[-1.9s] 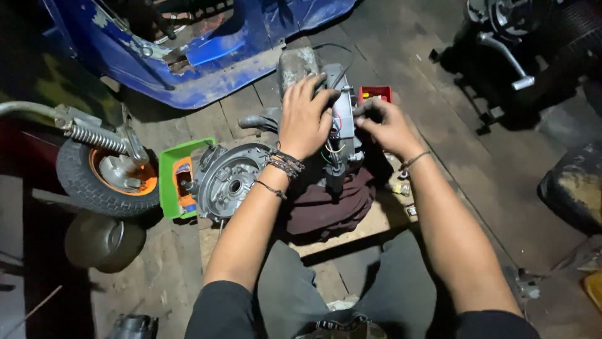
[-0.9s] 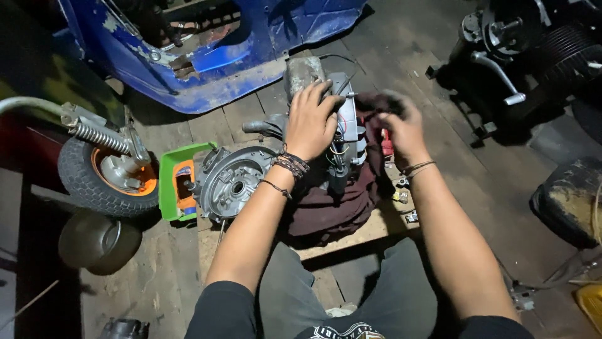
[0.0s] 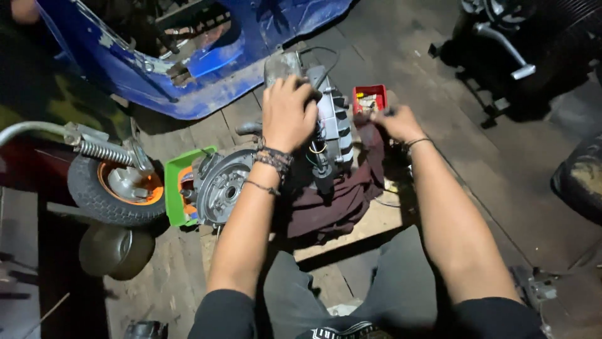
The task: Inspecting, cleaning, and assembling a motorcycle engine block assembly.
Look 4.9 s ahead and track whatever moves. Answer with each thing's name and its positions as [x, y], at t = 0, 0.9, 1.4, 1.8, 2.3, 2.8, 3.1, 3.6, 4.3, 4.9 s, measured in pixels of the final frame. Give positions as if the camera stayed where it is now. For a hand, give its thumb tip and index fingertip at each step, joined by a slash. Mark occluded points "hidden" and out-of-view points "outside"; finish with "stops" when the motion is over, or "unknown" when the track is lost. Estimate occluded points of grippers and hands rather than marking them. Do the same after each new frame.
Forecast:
maroon cloth rag: [353, 193] [348, 197] [341, 197] [338, 196] [345, 193] [346, 196] [349, 192] [343, 199] [348, 192] [346, 197]
right hand: [374, 118]/[383, 119] [360, 103]/[356, 94] [354, 103]/[347, 90] [350, 99]/[344, 89] [371, 95]/[365, 87] [361, 105]/[356, 94] [385, 111]/[380, 99] [349, 103]/[341, 87] [379, 100]/[377, 79] [363, 109]/[352, 91]

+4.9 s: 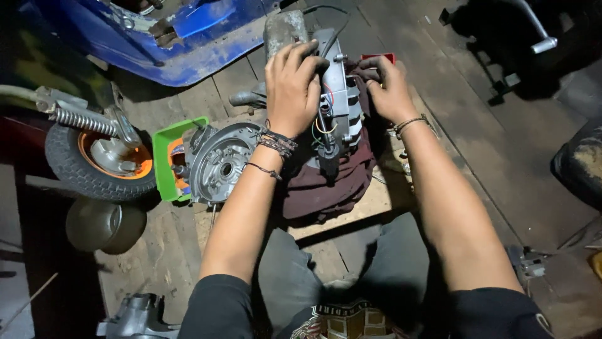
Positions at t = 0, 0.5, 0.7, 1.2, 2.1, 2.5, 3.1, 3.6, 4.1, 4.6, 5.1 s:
right hand: [374, 86]/[363, 65] [378, 74]/[377, 47] [359, 70]/[356, 56] [368, 101]/[365, 94] [377, 98]/[373, 89] [369, 86]/[365, 75] [388, 100]/[384, 92] [367, 78]/[360, 60] [379, 85]/[369, 80] [365, 81]/[358, 69] [372, 116]/[365, 116]

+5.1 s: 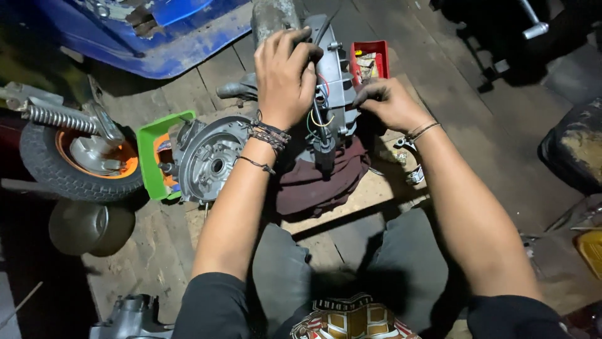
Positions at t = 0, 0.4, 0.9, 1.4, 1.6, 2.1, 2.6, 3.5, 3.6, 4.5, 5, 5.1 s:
right hand: [363, 106]/[357, 106] [363, 90]/[359, 66] [363, 81]/[361, 69] [375, 64]/[374, 53] [357, 67]/[353, 59] [382, 80]/[382, 74] [357, 70]/[355, 62] [346, 62]/[345, 53] [351, 67]/[347, 60] [381, 94]/[379, 89] [362, 82]/[354, 76] [365, 81]/[359, 73]

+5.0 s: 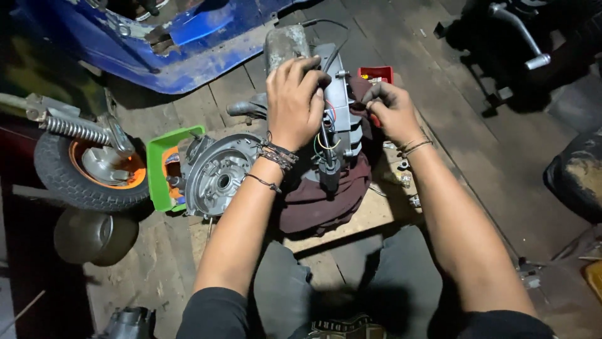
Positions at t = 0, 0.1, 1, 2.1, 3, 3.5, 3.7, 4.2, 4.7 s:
right hand: [371, 105]/[364, 99] [374, 104]/[369, 97] [366, 91]/[361, 85] [368, 99]/[367, 90] [377, 116]/[377, 110] [366, 99]/[362, 92] [367, 100]/[364, 93] [368, 97]/[364, 92] [390, 95]/[389, 89]

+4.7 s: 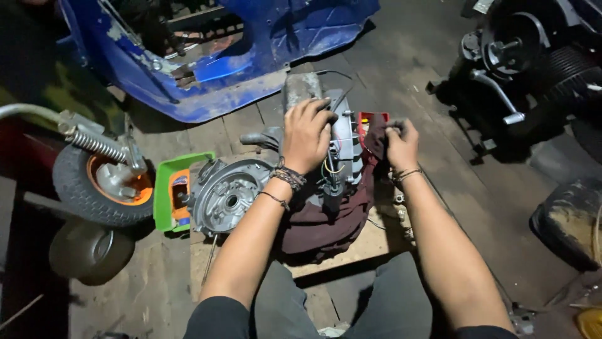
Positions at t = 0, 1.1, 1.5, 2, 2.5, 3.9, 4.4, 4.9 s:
right hand: [389, 130]/[388, 125] [366, 122]/[364, 116] [368, 128]/[364, 122] [369, 132]/[364, 128] [370, 142]/[365, 138] [367, 130]/[363, 126] [370, 141]/[372, 138] [368, 119]/[365, 113]

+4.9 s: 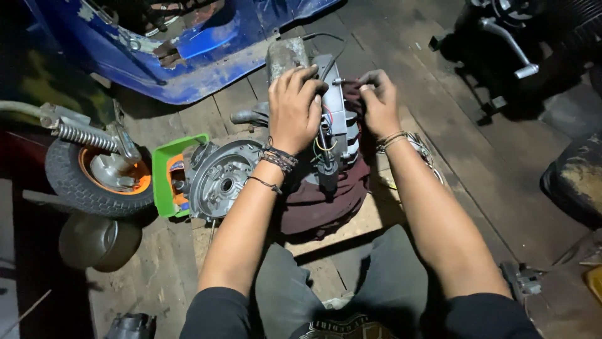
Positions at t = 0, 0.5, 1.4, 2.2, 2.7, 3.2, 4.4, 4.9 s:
maroon cloth rag: [347, 191] [346, 195] [345, 194] [340, 199] [340, 199] [340, 201] [348, 189] [343, 196]
right hand: [362, 89]/[358, 82] [364, 98]/[363, 95] [367, 117]/[370, 110] [358, 109]/[351, 107] [358, 136]/[354, 131] [359, 149]/[355, 140] [388, 107]/[387, 104] [360, 116]/[359, 113]

